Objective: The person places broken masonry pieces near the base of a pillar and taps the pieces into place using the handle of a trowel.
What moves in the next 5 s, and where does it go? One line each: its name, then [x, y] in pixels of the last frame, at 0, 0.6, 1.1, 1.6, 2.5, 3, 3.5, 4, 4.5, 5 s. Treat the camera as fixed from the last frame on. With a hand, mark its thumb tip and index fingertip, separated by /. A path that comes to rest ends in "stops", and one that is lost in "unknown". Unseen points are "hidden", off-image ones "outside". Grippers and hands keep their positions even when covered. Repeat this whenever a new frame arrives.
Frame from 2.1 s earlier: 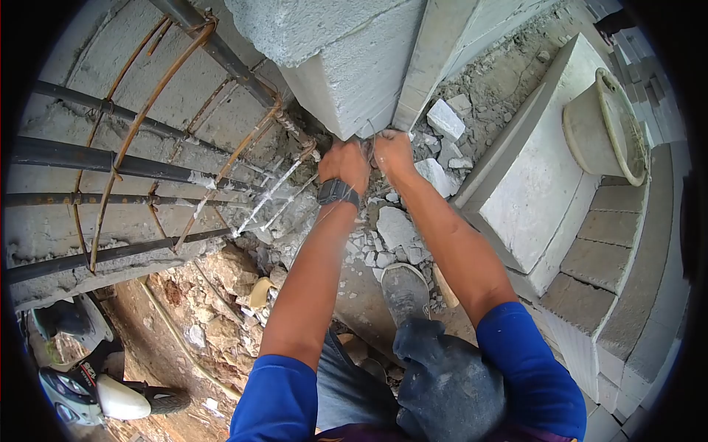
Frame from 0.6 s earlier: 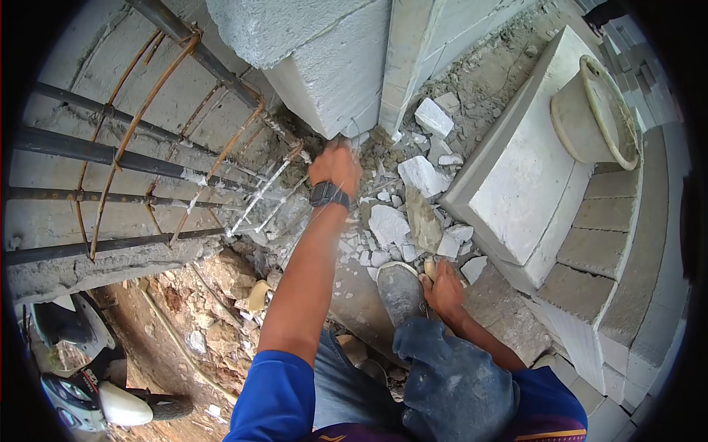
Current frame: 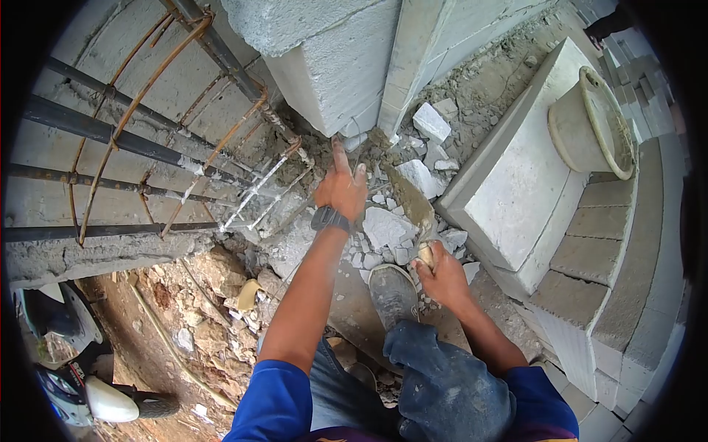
trowel with wooden handle: [421, 227] [402, 213] [405, 200] [408, 195] [389, 190] [381, 232] [349, 211] [370, 240] [355, 252] [383, 245]
left hand: [360, 168]/[334, 144] [362, 260]/[337, 240] [364, 267]/[349, 249] [368, 272]/[355, 253] [351, 269]/[294, 232] [334, 252]/[294, 220] [300, 197]/[293, 192] [309, 212]/[293, 196] [306, 181]/[284, 162] [324, 205]/[309, 186]
right hand: [416, 263]/[431, 252] [404, 253]/[415, 228] [411, 238]/[420, 220] [409, 230]/[421, 212] [403, 233]/[408, 217] [378, 262]/[387, 257] [361, 247]/[370, 227] [375, 274]/[384, 267] [355, 274]/[361, 275] [379, 273]/[387, 273]

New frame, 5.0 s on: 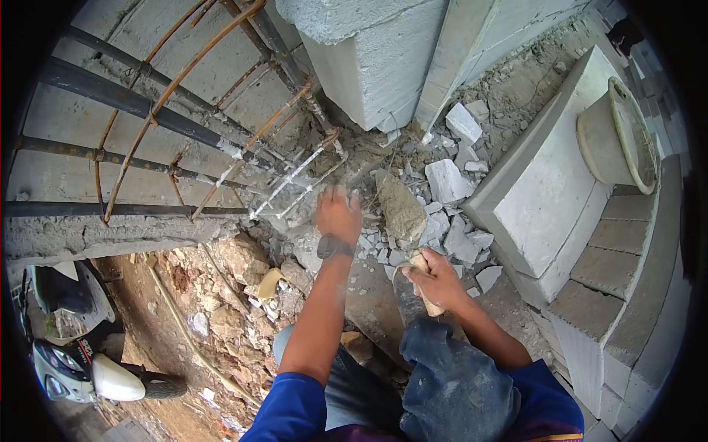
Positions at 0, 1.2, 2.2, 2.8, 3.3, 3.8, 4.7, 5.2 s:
trowel with wooden handle: [412, 242] [364, 229] [371, 235] [414, 225] [416, 169] [425, 153] [391, 219] [390, 194]
thin tie wire: [394, 125] [379, 166] [376, 168] [380, 184] [383, 198] [381, 206] [380, 221] [385, 215]
left hand: [354, 198]/[341, 179] [349, 165]/[318, 149] [359, 181]/[331, 159] [359, 228]/[333, 203] [377, 233]/[349, 203] [380, 238]/[354, 207] stops
right hand: [406, 269]/[413, 270] [357, 239]/[362, 244] [367, 254]/[374, 258] [421, 251]/[423, 255] [443, 151]/[419, 167] [453, 131]/[428, 151] [414, 225]/[401, 231] [398, 186]/[396, 199]

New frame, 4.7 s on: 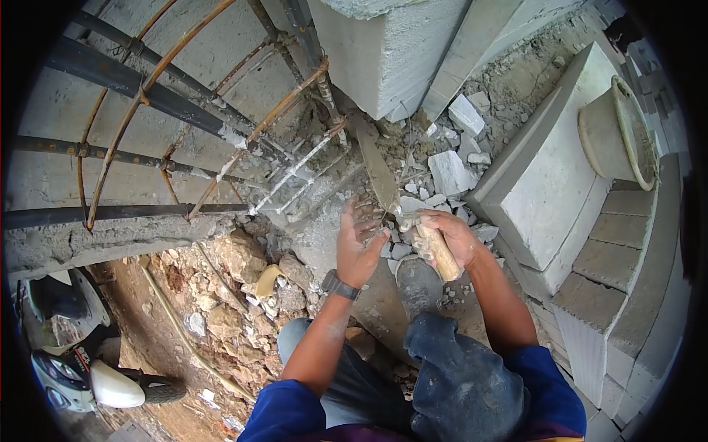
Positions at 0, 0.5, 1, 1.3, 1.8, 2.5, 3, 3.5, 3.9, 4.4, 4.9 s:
trowel with wooden handle: [399, 212] [398, 187] [415, 164] [418, 183] [387, 167] [406, 156] [430, 183] [398, 173] [398, 183] [354, 223] [336, 206]
thin tie wire: [386, 214] [391, 208] [380, 202] [382, 208] [389, 211] [378, 215] [380, 221] [408, 145] [396, 167] [366, 238] [362, 238]
left hand: [385, 232]/[355, 197] [388, 232]/[357, 201] [376, 231]/[350, 204] [386, 237]/[367, 210] [389, 231]/[372, 207] [364, 241]/[343, 218] [381, 245]/[363, 221] [349, 177]/[321, 154] [333, 150]/[318, 144] [362, 250]/[350, 234] [353, 253]/[342, 238]
right hand: [423, 219]/[409, 225] [406, 179]/[403, 192] [427, 148]/[423, 168] [436, 183]/[432, 195] [390, 154]/[394, 172] [414, 139]/[412, 162] [441, 187]/[438, 191] [400, 177]/[408, 187] [409, 186]/[411, 194] [365, 237]/[362, 232] [335, 200]/[329, 200]

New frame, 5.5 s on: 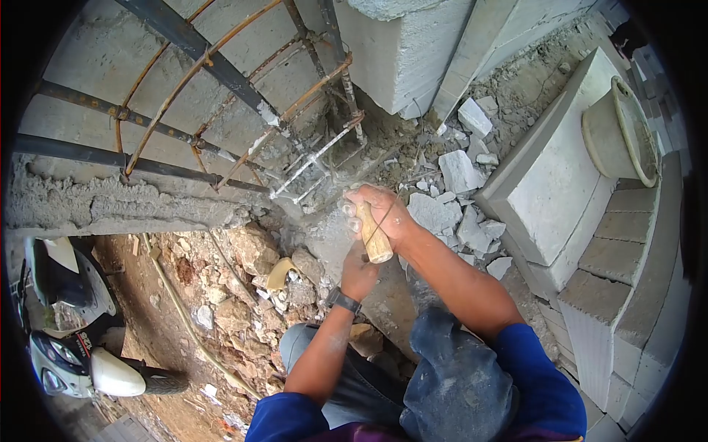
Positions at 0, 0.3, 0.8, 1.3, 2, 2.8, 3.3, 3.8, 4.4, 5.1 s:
trowel with wooden handle: [356, 197] [362, 204] [411, 181] [403, 148] [399, 163] [388, 175] [396, 181] [461, 207] [454, 110] [506, 147]
thin tie wire: [377, 225] [395, 243] [392, 236] [393, 227] [395, 227] [392, 227] [394, 228] [397, 220] [392, 221] [392, 225]
left hand: [382, 253]/[379, 238] [382, 251]/[374, 236] [395, 246]/[386, 233] [391, 240]/[382, 228] [399, 243]/[391, 232] [392, 242]/[384, 231] [398, 242]/[390, 231] [403, 238]/[394, 225] [398, 241]/[387, 228] [397, 245]/[386, 230]
right hand: [352, 186]/[354, 195] [364, 218]/[367, 219] [425, 180]/[419, 179] [409, 138]/[406, 156] [398, 151]/[408, 169] [388, 174]/[398, 189] [400, 190]/[411, 196] [472, 229]/[485, 217] [456, 114]/[473, 111] [520, 149]/[532, 117]

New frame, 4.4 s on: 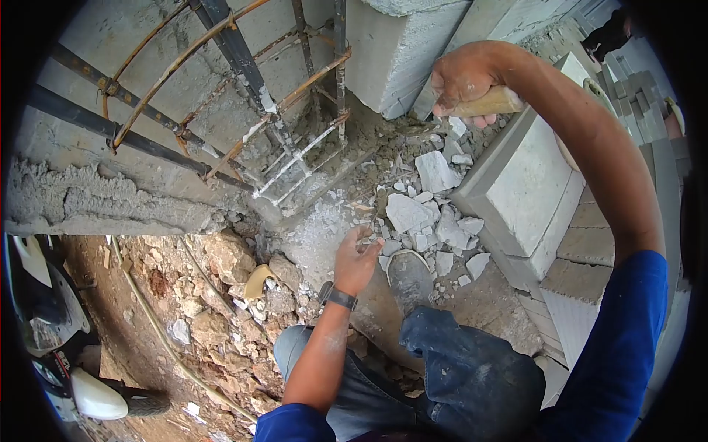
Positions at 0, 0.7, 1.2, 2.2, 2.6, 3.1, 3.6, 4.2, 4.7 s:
trowel with wooden handle: [440, 108] [492, 142] [437, 206] [452, 168] [448, 153] [436, 111] [479, 119] [427, 107] [464, 106]
right hand: [443, 111]/[458, 109] [505, 142]/[514, 114] [462, 233]/[467, 219] [483, 195]/[488, 179] [469, 185]/[469, 161] [453, 118]/[455, 117] [510, 150]/[510, 139] [438, 118]/[442, 118] [484, 118]/[481, 110]

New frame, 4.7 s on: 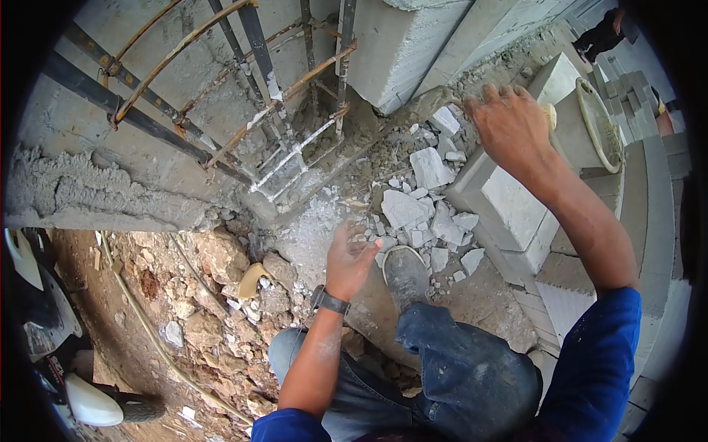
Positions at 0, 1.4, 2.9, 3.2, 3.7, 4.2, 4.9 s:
trowel with wooden handle: [462, 102] [450, 175] [403, 189] [407, 170] [382, 174] [375, 162] [374, 212]
thin tie wire: [367, 227] [285, 136] [311, 152] [312, 161] [329, 160] [340, 223] [339, 229]
left hand: [377, 243]/[355, 220] [239, 166]/[265, 133] [251, 183]/[280, 145] [249, 190]/[277, 155] [286, 192]/[300, 159] [359, 236]/[344, 218] [363, 241]/[352, 227]
right hand: [483, 114]/[480, 105] [463, 211]/[473, 194] [400, 216]/[414, 211] [396, 192]/[412, 191] [375, 185]/[389, 186] [365, 173]/[376, 184] [368, 237]/[375, 239]

